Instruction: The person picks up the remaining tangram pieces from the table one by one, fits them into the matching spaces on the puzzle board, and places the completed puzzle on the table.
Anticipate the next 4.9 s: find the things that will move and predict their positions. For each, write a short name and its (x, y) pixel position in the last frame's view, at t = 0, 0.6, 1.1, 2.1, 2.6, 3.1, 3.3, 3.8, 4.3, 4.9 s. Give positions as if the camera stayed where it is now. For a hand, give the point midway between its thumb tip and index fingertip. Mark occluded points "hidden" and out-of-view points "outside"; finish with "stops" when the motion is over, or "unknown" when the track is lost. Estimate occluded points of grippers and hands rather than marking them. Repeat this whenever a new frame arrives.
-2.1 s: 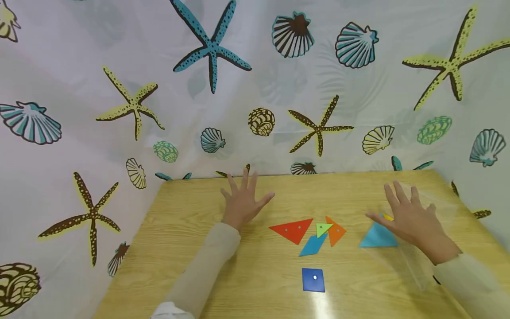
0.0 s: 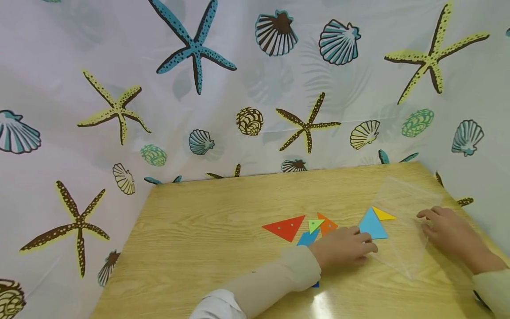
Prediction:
clear plastic tangram case: (400, 222) (400, 222) (399, 221) (362, 220) (344, 221) (326, 222) (319, 222) (301, 222) (292, 221) (291, 221)
dark blue square piece: (316, 284) (316, 284) (316, 284) (316, 284) (316, 284) (316, 284) (316, 284) (299, 286) stops
left hand: (367, 251) (378, 259) (376, 254) (352, 254) (332, 257) (318, 261) (310, 262) (292, 261) (285, 261) (284, 260)
right hand: (413, 220) (406, 223) (403, 222) (368, 214) (345, 214) (327, 214) (320, 214) (302, 214) (294, 213) (294, 213)

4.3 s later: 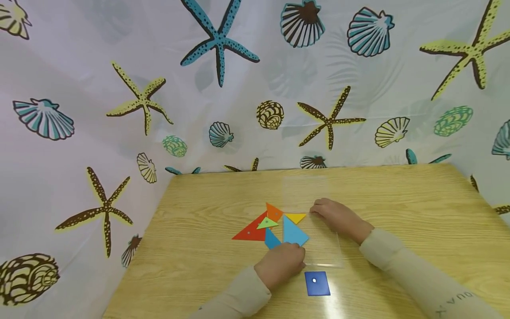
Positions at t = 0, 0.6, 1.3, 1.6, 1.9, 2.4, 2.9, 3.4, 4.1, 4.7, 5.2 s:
blue parallelogram piece: (272, 239) (272, 239) (272, 239) (272, 239) (272, 239) (272, 239) (272, 239) (269, 239) (266, 240) (264, 249) (267, 260)
dark blue square piece: (317, 284) (317, 284) (317, 284) (317, 284) (317, 284) (317, 284) (317, 284) (307, 287) (304, 282) stops
left hand: (301, 259) (300, 257) (287, 205) (286, 192) (295, 194) stops
right hand: (312, 210) (312, 211) (329, 235) (333, 247) (324, 262) (308, 273) (274, 244) (273, 240) (273, 244) (271, 252) (275, 264)

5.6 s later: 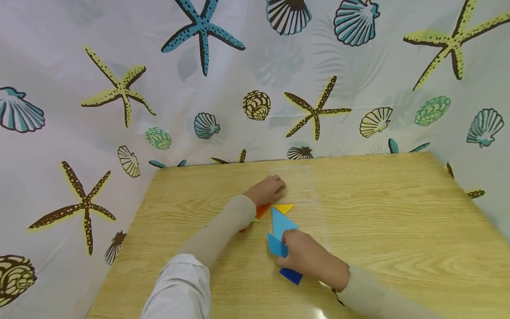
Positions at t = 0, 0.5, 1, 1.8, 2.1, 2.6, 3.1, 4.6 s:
blue parallelogram piece: (277, 246) (303, 239) (327, 229) (325, 229) (323, 229) (335, 227) (347, 224) (348, 228)
right hand: (281, 248) (305, 241) (326, 232) (325, 231) (323, 231) (334, 228) (346, 227) (249, 231)

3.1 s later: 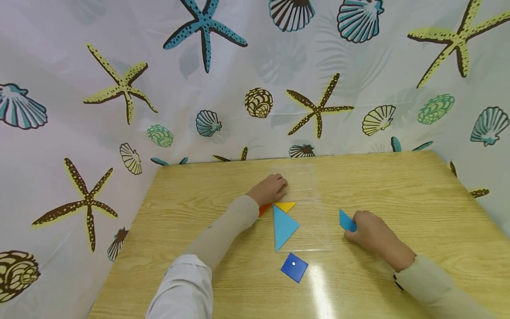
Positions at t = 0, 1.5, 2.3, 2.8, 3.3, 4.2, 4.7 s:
large red triangle piece: (244, 227) (244, 227) (239, 225) (236, 238) (243, 265) (262, 292) (268, 304)
right hand: (348, 225) (250, 229) (240, 220) (243, 233) (250, 259) (268, 284) (272, 294)

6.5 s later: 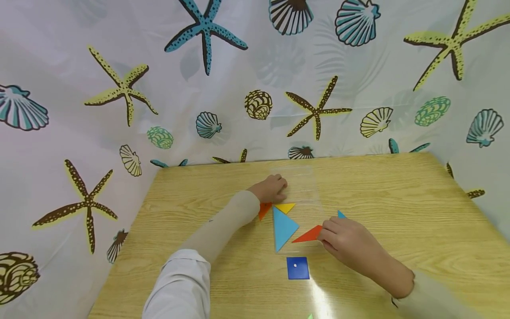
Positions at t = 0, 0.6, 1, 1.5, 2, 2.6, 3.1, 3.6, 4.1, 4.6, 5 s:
large red triangle piece: (312, 235) (299, 244) (297, 243) (296, 243) (296, 242) (296, 244) (296, 244) (299, 239) stops
right hand: (318, 236) (305, 247) (301, 248) (301, 248) (300, 248) (300, 248) (302, 248) (311, 241) (315, 251) (304, 263) (303, 259)

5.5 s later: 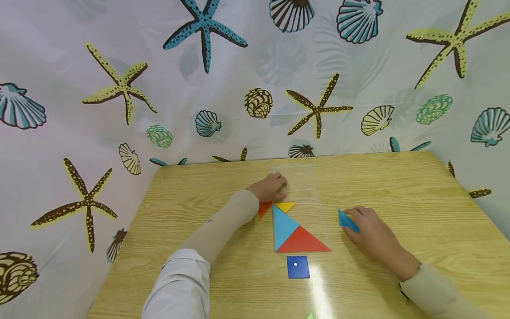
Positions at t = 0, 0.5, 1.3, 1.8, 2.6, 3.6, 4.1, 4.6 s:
blue parallelogram piece: (348, 223) (348, 222) (349, 229) (349, 238) (348, 227) (322, 215) (337, 224) hidden
right hand: (339, 218) (341, 219) (345, 227) (343, 228) (342, 216) (330, 218) (319, 218) (308, 217)

